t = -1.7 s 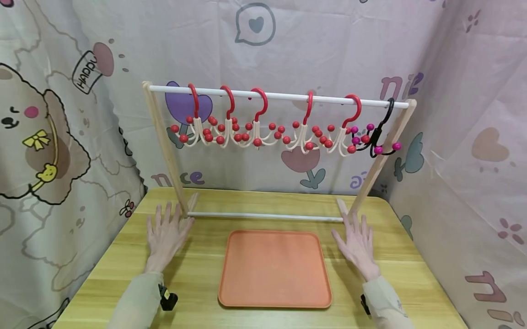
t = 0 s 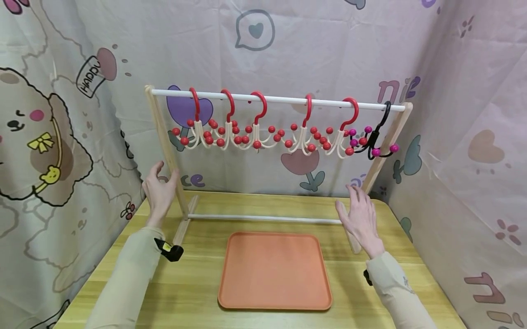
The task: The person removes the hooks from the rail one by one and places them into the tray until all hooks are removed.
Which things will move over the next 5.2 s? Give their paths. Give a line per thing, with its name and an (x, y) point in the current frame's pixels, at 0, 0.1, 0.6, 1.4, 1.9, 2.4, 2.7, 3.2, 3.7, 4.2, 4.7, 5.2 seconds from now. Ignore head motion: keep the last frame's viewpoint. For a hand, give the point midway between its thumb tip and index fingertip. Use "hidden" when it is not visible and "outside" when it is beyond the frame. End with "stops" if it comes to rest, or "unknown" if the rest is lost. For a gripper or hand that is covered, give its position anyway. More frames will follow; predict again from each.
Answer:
black hook with pink beads: (374, 137) (374, 137) (374, 137) (374, 137) (374, 137) (372, 137) (373, 138) (375, 133) (378, 126) (379, 120) (382, 126) (386, 135)
left hand: (161, 165) (161, 162) (157, 151) (157, 142) stops
right hand: (340, 195) (340, 192) (346, 180) (370, 153) (382, 126) (381, 118) (382, 119) (384, 118) (387, 112) (388, 107) (396, 106) (401, 114)

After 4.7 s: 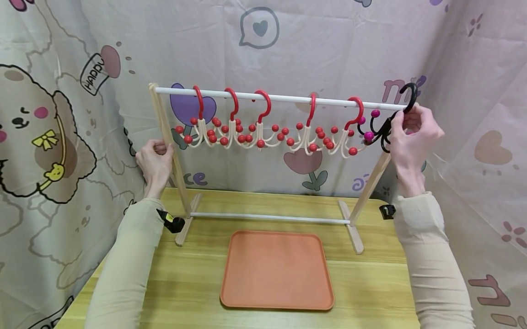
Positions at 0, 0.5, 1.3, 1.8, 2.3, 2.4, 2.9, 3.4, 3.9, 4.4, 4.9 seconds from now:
black hook with pink beads: (387, 126) (391, 135) (379, 169) (330, 200) (285, 223) (276, 227) (255, 236) (250, 238) stops
right hand: (403, 106) (408, 114) (395, 153) (338, 191) (289, 215) (281, 220) (258, 231) (251, 233) (250, 234) (250, 236) (262, 224)

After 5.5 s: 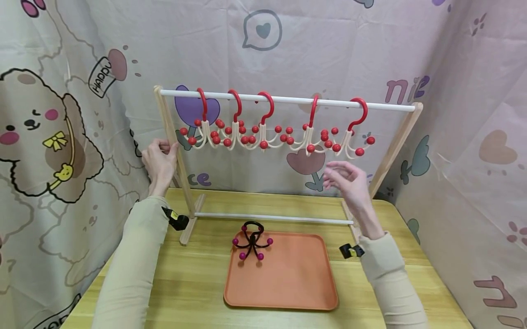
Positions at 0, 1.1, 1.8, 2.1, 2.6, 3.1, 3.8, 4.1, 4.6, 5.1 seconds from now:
red and cream hook: (348, 136) (349, 136) (350, 133) (352, 132) (358, 130) (361, 136) (354, 166) (343, 183) (322, 212) (300, 232)
right hand: (321, 169) (357, 114) (360, 112) (363, 109) (371, 106) (377, 113) (369, 150) (356, 171) (331, 204) (307, 226)

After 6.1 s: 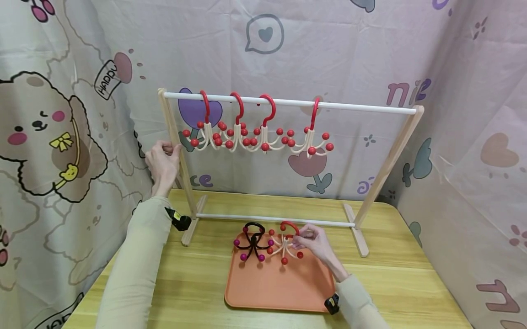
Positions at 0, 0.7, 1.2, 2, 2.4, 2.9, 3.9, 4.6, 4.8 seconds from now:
right hand: (291, 240) (290, 241) (290, 240) (289, 239) (295, 227) (304, 201) (319, 138) (309, 120) (308, 118)

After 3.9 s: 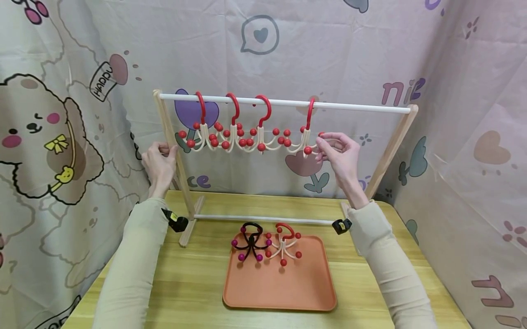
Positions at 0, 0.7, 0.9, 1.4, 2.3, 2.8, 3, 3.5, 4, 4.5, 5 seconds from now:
red and cream hook: (306, 135) (306, 135) (306, 134) (306, 133) (311, 131) (314, 129) (315, 129) (322, 140) (324, 177) (318, 211) (317, 232)
right hand: (315, 138) (305, 120) (303, 118) (301, 118) (309, 113) (314, 112) (318, 112) (330, 126) (332, 166) (326, 203) (325, 227)

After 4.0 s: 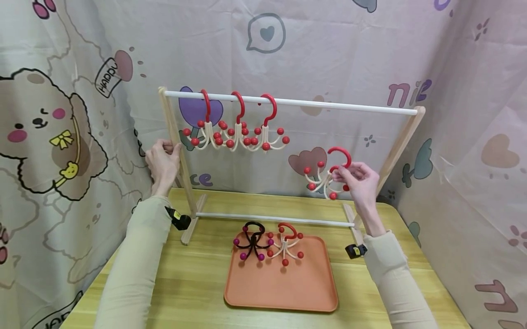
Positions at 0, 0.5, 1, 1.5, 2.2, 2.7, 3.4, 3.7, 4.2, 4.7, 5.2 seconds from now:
red and cream hook: (328, 177) (321, 211) (319, 232) (318, 239) (314, 244) stops
right hand: (336, 167) (330, 204) (328, 228) (325, 236) (321, 241) (320, 242) (318, 243) (318, 243) (318, 243) (319, 238) (322, 227)

